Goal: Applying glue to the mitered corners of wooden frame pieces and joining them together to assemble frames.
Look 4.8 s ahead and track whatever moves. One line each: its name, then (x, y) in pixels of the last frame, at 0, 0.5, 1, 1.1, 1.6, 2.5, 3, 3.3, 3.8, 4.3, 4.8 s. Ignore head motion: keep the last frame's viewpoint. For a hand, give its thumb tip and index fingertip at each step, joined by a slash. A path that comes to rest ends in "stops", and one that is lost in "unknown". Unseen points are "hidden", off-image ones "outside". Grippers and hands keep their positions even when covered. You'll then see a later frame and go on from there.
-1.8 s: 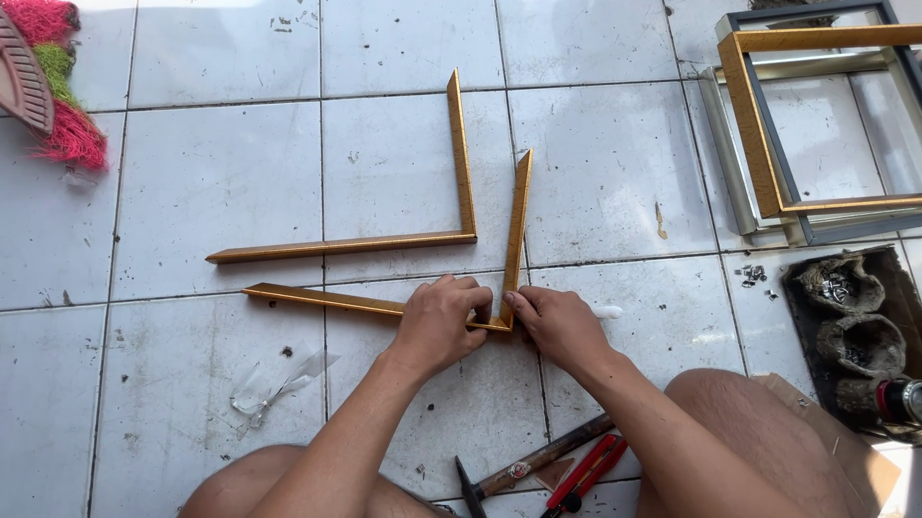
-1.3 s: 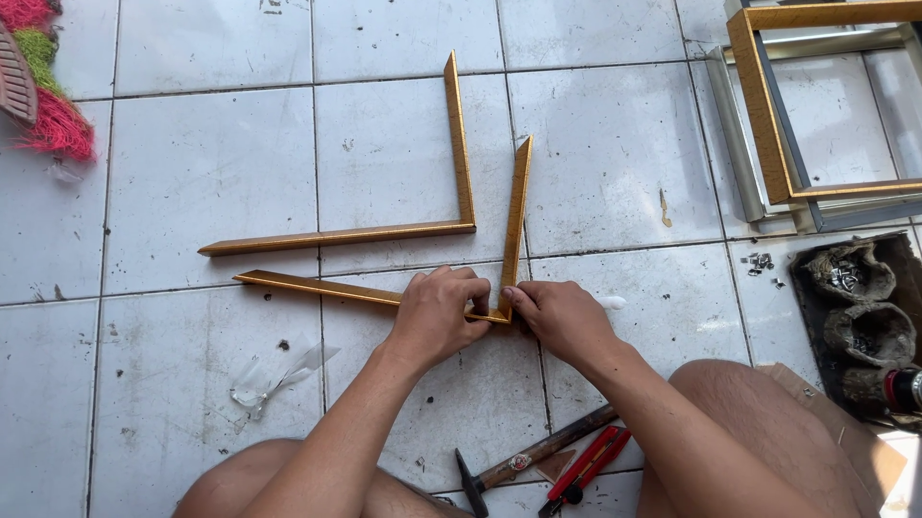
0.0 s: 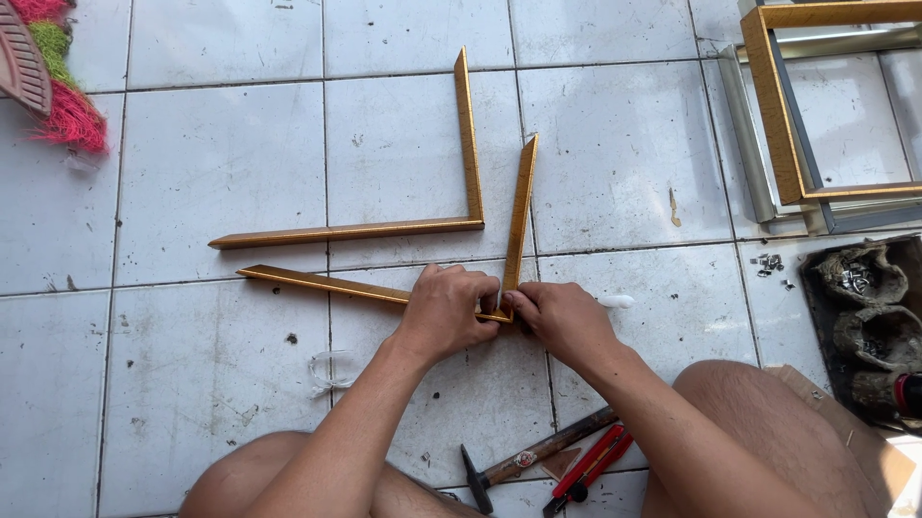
small white glue bottle: (618, 301) (618, 301) (618, 301) (618, 301) (618, 301) (557, 319) (528, 335) stops
left hand: (497, 322)/(486, 314) (499, 323)/(486, 313) (493, 329)/(508, 288) (494, 329)/(514, 291) (497, 332)/(509, 313) (487, 321)/(502, 302) stops
right hand: (512, 293)/(524, 324) (511, 292)/(519, 321) (512, 307)/(519, 331) (514, 312)/(520, 335) (531, 363)/(524, 348) (553, 336)/(548, 313) (528, 358)/(540, 346) (523, 354)/(538, 347) stops

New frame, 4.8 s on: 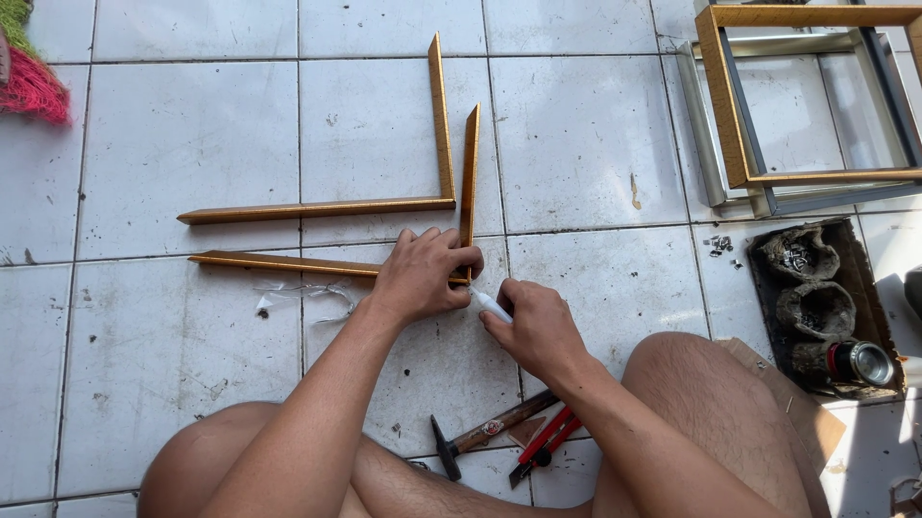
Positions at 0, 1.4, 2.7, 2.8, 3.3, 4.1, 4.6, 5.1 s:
L-shaped gold frame section: (359, 269) (359, 272) (362, 268) (363, 267) (348, 269) (349, 402) (358, 387) (358, 373)
small white glue bottle: (493, 305) (509, 299) (594, 264) (591, 257) (590, 272) stops
left hand: (456, 291)/(472, 270) (456, 290)/(473, 269) (467, 288)/(470, 275) (468, 289)/(472, 273) (448, 309)/(446, 257) (469, 408)/(458, 379) (410, 380)/(394, 380) (422, 372)/(388, 367)
right hand: (487, 315)/(504, 316) (506, 308)/(516, 300) (576, 267)/(596, 242) (579, 274)/(608, 242) (533, 325)/(538, 311) (491, 355)/(493, 345) (470, 345)/(472, 338) (470, 338)/(473, 335)

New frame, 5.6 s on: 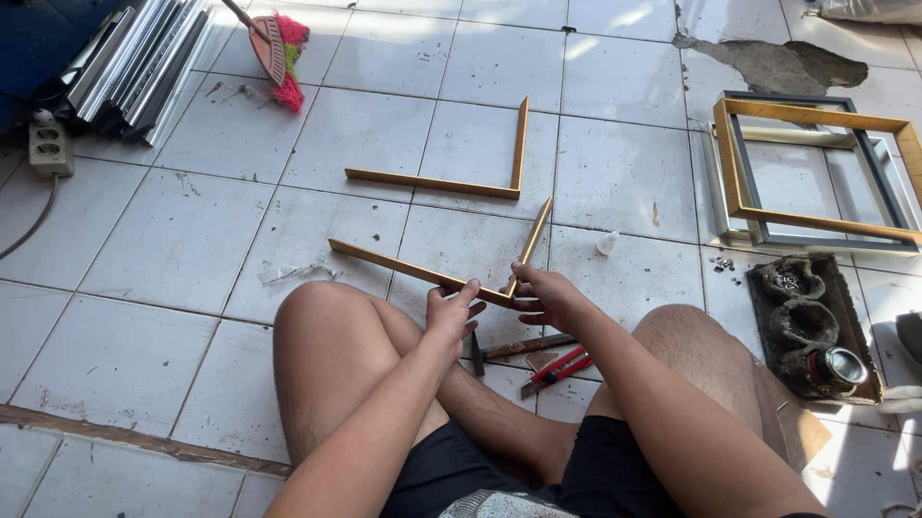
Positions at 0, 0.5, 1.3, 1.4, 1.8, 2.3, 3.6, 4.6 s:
L-shaped gold frame section: (432, 278) (434, 257) (423, 217) (421, 217) (424, 221) (436, 219) (447, 222) (447, 223)
small white glue bottle: (606, 243) (606, 243) (606, 243) (606, 243) (606, 243) (606, 243) (553, 262) (552, 260)
left hand: (476, 283)/(449, 289) (467, 275)/(438, 267) (490, 293)/(472, 232) (489, 289)/(469, 230) (487, 276)/(469, 230) (514, 271)/(482, 236) (529, 281)/(493, 242) (528, 280)/(493, 242)
right hand: (515, 266)/(517, 279) (506, 267)/(511, 272) (489, 286)/(492, 261) (488, 285)/(489, 260) (490, 285)/(485, 259) (622, 254)/(643, 234) (540, 278)/(539, 265) (537, 274)/(538, 268)

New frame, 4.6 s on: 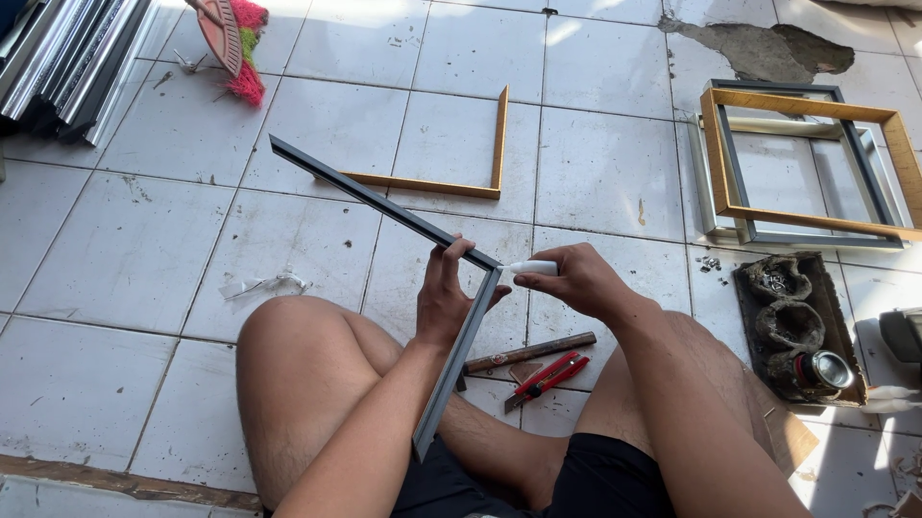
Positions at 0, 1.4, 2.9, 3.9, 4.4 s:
L-shaped gold frame section: (424, 227) (419, 228) (404, 225) (426, 242) (414, 249)
small white glue bottle: (534, 268) (543, 261) (585, 261) stops
left hand: (510, 287)/(472, 247) (507, 284)/(467, 245) (479, 295)/(457, 243) (476, 278)/(463, 265) (460, 273)/(447, 266)
right hand: (519, 282)/(521, 275) (526, 271)/(528, 269) (479, 284)/(476, 266) (526, 253)/(506, 262) (490, 265)/(491, 294)

